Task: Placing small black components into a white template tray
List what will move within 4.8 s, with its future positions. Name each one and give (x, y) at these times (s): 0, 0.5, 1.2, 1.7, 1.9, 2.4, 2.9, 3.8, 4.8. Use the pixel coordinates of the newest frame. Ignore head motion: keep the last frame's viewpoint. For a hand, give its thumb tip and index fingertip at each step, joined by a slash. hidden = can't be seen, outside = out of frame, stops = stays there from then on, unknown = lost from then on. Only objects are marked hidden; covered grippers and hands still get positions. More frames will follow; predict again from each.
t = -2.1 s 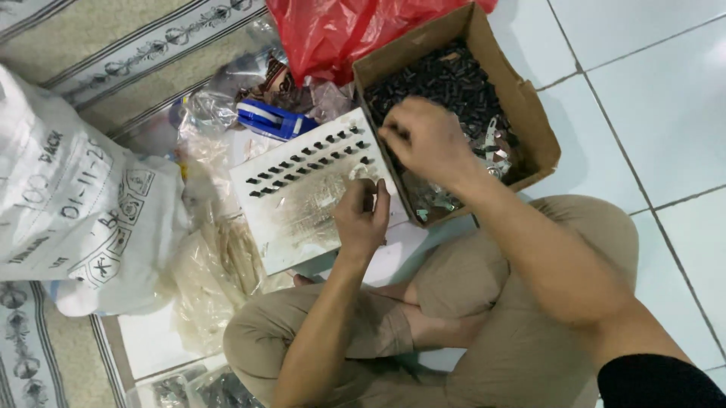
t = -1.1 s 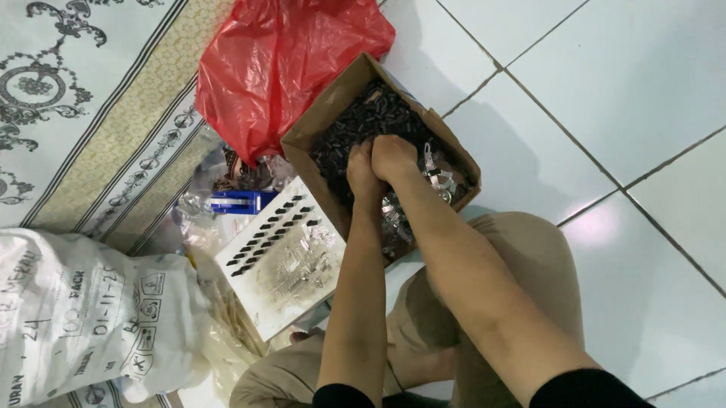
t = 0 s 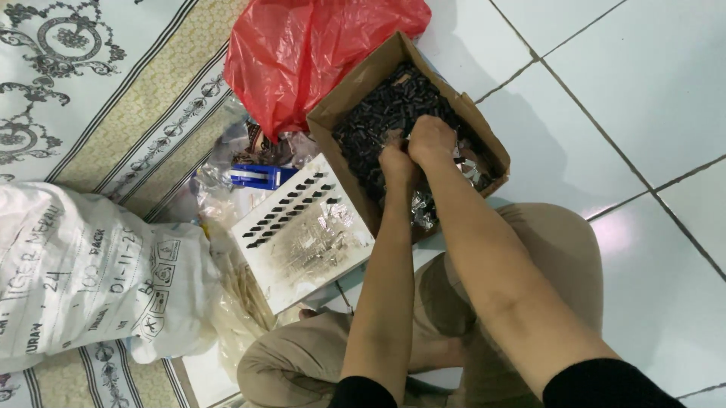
small black component: hidden hidden (373, 185) (358, 182) (349, 193) (343, 202) (344, 207) (340, 201) (345, 192)
left hand: (403, 136)/(409, 138) (403, 146)/(400, 133) (292, 230)/(296, 221) (302, 220)/(306, 211) (308, 219)/(311, 210) (302, 224)/(300, 215) (301, 225)/(297, 216) (302, 226)/(301, 214) (318, 244)/(311, 216)
right hand: (425, 136)/(423, 141) (413, 102)/(417, 105) (346, 208)/(345, 202) (325, 198)/(325, 193) (317, 208)/(315, 202) (311, 214)/(310, 213) (313, 219)/(311, 220) (311, 219)/(307, 211) (322, 207)/(320, 202)

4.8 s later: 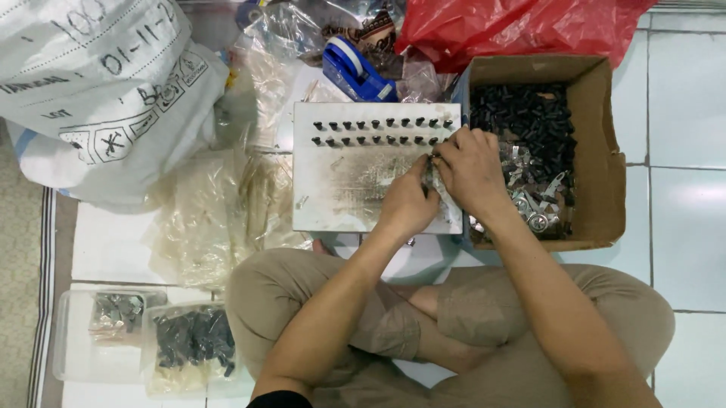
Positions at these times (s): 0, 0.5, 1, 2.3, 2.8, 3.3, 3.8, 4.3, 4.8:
left hand: (436, 194)/(429, 162) (438, 188)/(430, 158) (439, 189)/(430, 158) (527, 174)/(533, 163) (506, 159)/(502, 150) (490, 155)/(481, 152) (501, 160)/(481, 165) (526, 172)/(528, 163) (435, 175)/(436, 162)
right hand: (436, 160)/(439, 154) (436, 164)/(439, 155) (434, 165)/(441, 155) (523, 174)/(518, 180) (527, 166)/(515, 168) (524, 164)/(514, 165) (533, 166)/(527, 167) (538, 133)/(537, 133) (476, 171)/(472, 162)

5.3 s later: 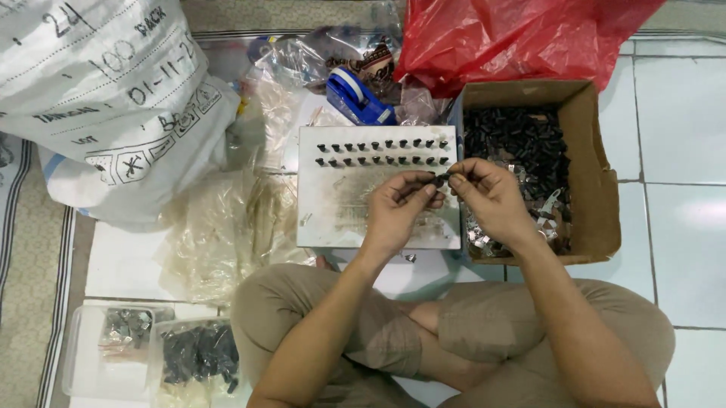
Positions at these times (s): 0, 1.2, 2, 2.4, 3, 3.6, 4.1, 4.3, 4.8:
small black component: (442, 178) (446, 182) (447, 183) (444, 180) (427, 171) (418, 177) stops
left hand: (432, 187)/(431, 176) (438, 187)/(439, 177) (439, 185)/(441, 177) (440, 184)/(442, 174) (405, 195)/(403, 176) (419, 208)/(412, 177) stops
right hand: (453, 178)/(448, 170) (449, 185)/(447, 174) (453, 189)/(445, 187) (447, 186)/(441, 182) (433, 173)/(439, 168) (423, 179)/(431, 176) stops

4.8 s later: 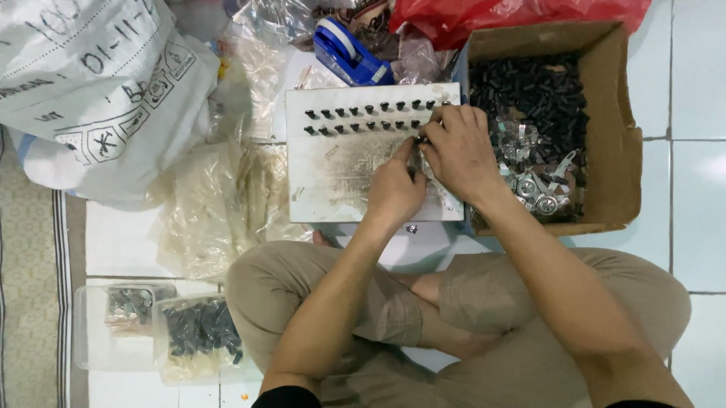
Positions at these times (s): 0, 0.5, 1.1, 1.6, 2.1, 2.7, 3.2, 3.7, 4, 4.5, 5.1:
small black component: (419, 139) (417, 140) (420, 141) (424, 151) (429, 161) stops
left hand: (420, 174)/(413, 142) (421, 176)/(412, 141) (420, 171)/(410, 140) (446, 166)/(439, 164) (495, 196)/(505, 194) (533, 134)/(527, 123) (521, 128)/(521, 115) (497, 131)/(495, 124) (488, 135)/(490, 130) (511, 134)/(511, 126) (466, 191)/(467, 179)
right hand: (423, 146)/(429, 136) (420, 142)/(426, 138) (425, 149)/(427, 133) (435, 141)/(450, 125) (512, 177)/(513, 180) (559, 166)/(548, 172) (555, 159)/(545, 164) (538, 147)/(525, 149) (534, 143)/(526, 145) (531, 140)/(524, 139) (550, 154)/(546, 146)

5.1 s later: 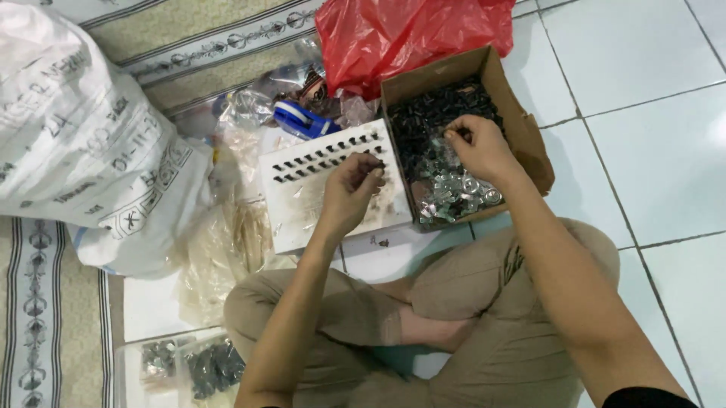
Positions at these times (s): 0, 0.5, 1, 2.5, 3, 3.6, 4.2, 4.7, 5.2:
small black component: (446, 133) (395, 157) (377, 165) (386, 179) (356, 170) (352, 170) (359, 173) stops
left hand: (379, 171)/(378, 163) (358, 172)/(362, 164) (374, 175)/(373, 166) (386, 185)/(387, 177) (355, 200)/(343, 179) (354, 194)/(345, 173) (353, 189)/(345, 177) (352, 171)/(349, 197) (433, 189)/(434, 179)
right hand: (450, 137)/(448, 133) (401, 159)/(398, 155) (384, 166)/(384, 164) (395, 183)/(393, 176) (365, 171)/(362, 166) (361, 175)/(357, 168) (360, 168)/(358, 154) (478, 141)/(488, 146) (455, 193)/(466, 192)

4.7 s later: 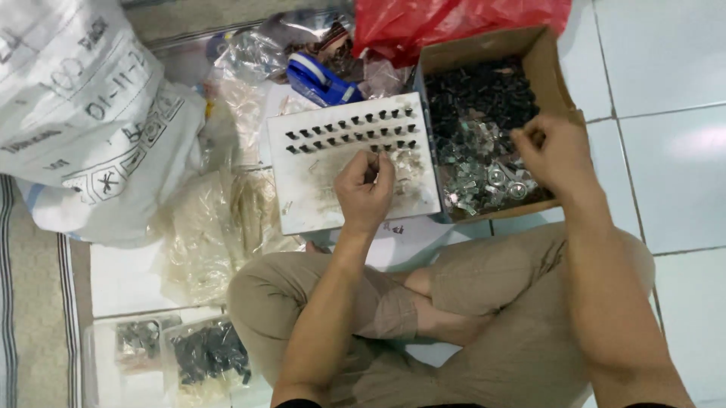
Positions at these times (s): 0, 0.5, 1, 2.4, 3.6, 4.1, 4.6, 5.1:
small black component: hidden hidden hidden hidden (451, 148) (425, 151) (419, 153) (423, 163)
left hand: (383, 154)/(377, 183) (459, 180)/(463, 169) (490, 120)/(487, 112) (466, 162)/(464, 158) (413, 167)/(413, 154) (418, 158)/(417, 147) (412, 158)/(412, 147) (418, 164)/(421, 154)
right hand: (514, 132)/(521, 138) (468, 181)/(477, 181) (461, 186)/(465, 180) (475, 128)/(473, 121) (456, 153)/(451, 148) (433, 148)/(430, 147) (427, 149)/(427, 150) (429, 163)/(427, 163)

